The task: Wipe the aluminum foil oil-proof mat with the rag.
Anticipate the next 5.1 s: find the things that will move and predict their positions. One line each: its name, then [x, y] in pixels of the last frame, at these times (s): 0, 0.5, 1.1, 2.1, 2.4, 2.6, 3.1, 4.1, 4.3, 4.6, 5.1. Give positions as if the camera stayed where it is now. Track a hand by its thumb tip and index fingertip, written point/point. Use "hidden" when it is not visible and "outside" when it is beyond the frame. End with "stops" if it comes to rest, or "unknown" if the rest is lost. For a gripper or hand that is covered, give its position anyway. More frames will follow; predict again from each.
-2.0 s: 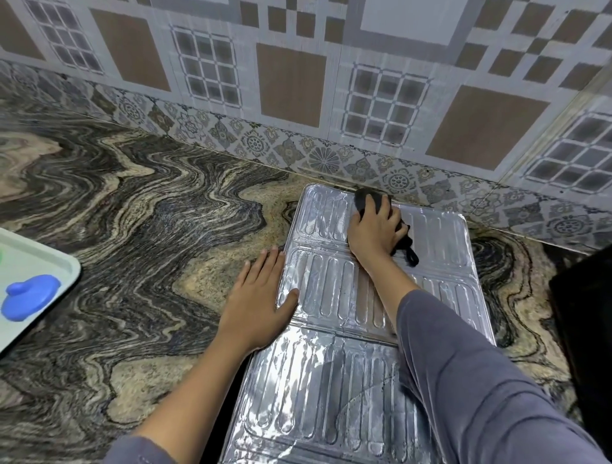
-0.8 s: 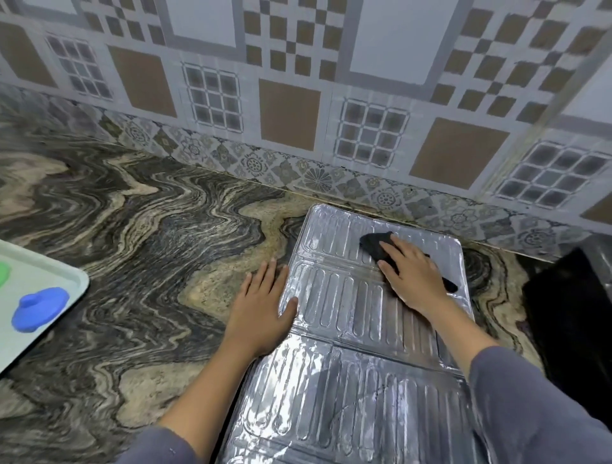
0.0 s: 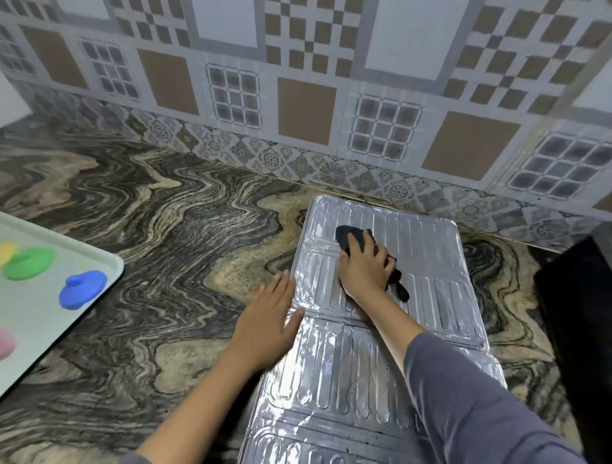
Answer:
dark gray rag: [361, 249] [334, 267] [394, 274] [433, 294] [434, 292] [430, 292] [328, 280] [330, 363] [325, 378] [314, 364] [343, 390]
left hand: [307, 306]/[294, 269] [305, 306]/[292, 271] [307, 308]/[293, 271] [308, 308]/[292, 272] [306, 327]/[287, 287] [298, 404]/[279, 337] [288, 396]/[275, 340] [288, 392]/[279, 343] [286, 395]/[278, 343] [285, 395]/[278, 342] [285, 389]/[278, 342]
right hand: [344, 250]/[350, 234] [339, 281]/[325, 262] [372, 277]/[383, 257] [423, 303]/[427, 280] [424, 303]/[426, 281] [423, 303]/[420, 280] [329, 294]/[316, 271] [344, 386]/[315, 353] [324, 410]/[308, 361] [306, 370]/[316, 326] [345, 409]/[337, 358]

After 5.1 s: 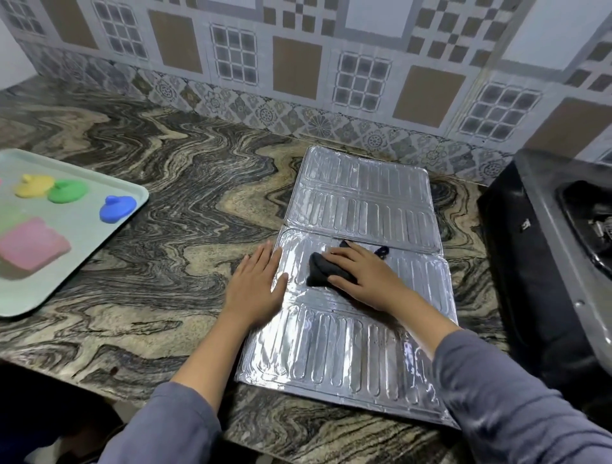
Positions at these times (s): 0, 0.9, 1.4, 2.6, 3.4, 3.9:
dark gray rag: [329, 269] [396, 276] [395, 270] [410, 306] [293, 289] [311, 314]
left hand: [286, 270]/[279, 242] [289, 274]/[279, 247] [284, 311]/[282, 275] [282, 332]/[269, 296] [265, 357]/[258, 306] [249, 370]/[249, 318]
right hand: [330, 276]/[324, 252] [398, 282]/[391, 257] [380, 260]/[385, 246] [404, 304]/[410, 277] [276, 288]/[279, 262] [308, 331]/[300, 304]

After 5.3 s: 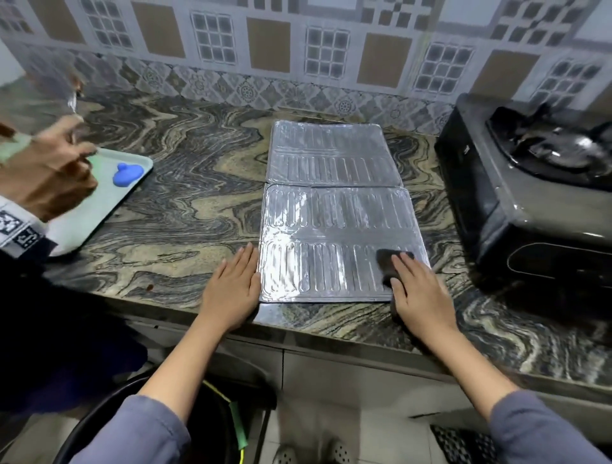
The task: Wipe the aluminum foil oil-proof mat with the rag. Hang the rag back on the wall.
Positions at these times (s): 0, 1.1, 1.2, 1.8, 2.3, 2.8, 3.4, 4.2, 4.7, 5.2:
dark gray rag: [394, 268] [306, 289] [323, 286] [330, 290] [352, 236] [390, 201] [388, 220] [436, 122] outside outside
left hand: [258, 273]/[256, 245] [256, 271]/[257, 245] [256, 270]/[257, 245] [258, 270]/[258, 245] [323, 236]/[313, 203] [342, 205]/[345, 169] [341, 184]/[360, 174] [388, 123]/[408, 96] outside outside
right hand: [395, 279]/[395, 258] [310, 308]/[298, 286] [323, 303]/[320, 273] [328, 273]/[328, 261] [344, 200]/[342, 200] [402, 148]/[400, 145] [409, 187]/[389, 174] [437, 121]/[435, 88] outside outside

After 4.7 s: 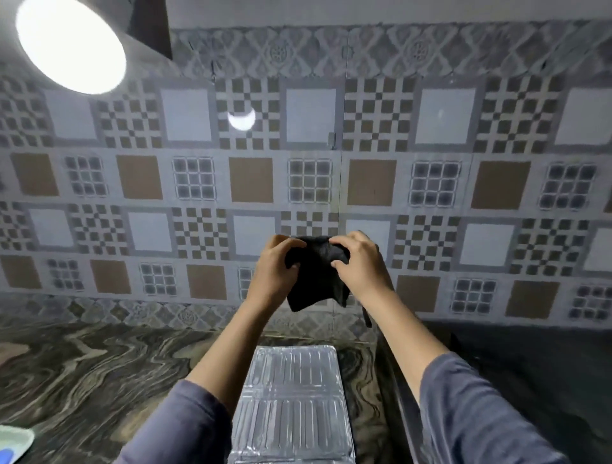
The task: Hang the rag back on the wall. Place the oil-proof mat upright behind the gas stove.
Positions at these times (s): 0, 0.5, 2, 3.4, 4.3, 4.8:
dark gray rag: [318, 272] [327, 161] [327, 177] hidden [332, 173] [332, 173]
folding aluminum foil mat: [292, 435] hidden hidden outside [235, 416] [224, 379]
left hand: [291, 262]/[303, 243] [311, 148]/[317, 129] [320, 173]/[319, 154] outside [90, 379]/[119, 349] [111, 355]/[133, 326]
right hand: [336, 255]/[330, 235] [346, 148]/[341, 131] [336, 162]/[336, 149] outside [187, 327]/[173, 327] [236, 292]/[223, 290]

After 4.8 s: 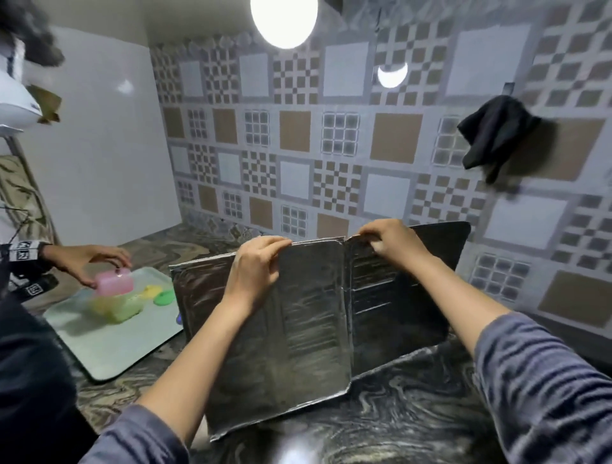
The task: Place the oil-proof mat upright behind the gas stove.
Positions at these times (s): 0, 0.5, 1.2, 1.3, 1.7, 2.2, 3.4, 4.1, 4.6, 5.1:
folding aluminum foil mat: [335, 316] [360, 297] [358, 288] [357, 288] [364, 277] [399, 267] [568, 288] outside outside outside
left hand: [273, 260]/[288, 244] [319, 252]/[320, 238] [292, 232]/[279, 221] [290, 231]/[265, 214] [290, 229]/[265, 216] [326, 227]/[315, 212] [487, 244]/[470, 229] [553, 247]/[514, 229] unknown
right hand: [368, 239]/[355, 234] [390, 232]/[381, 227] [400, 234]/[392, 227] [401, 234]/[393, 227] [413, 224]/[402, 218] [464, 218]/[451, 211] outside outside outside outside

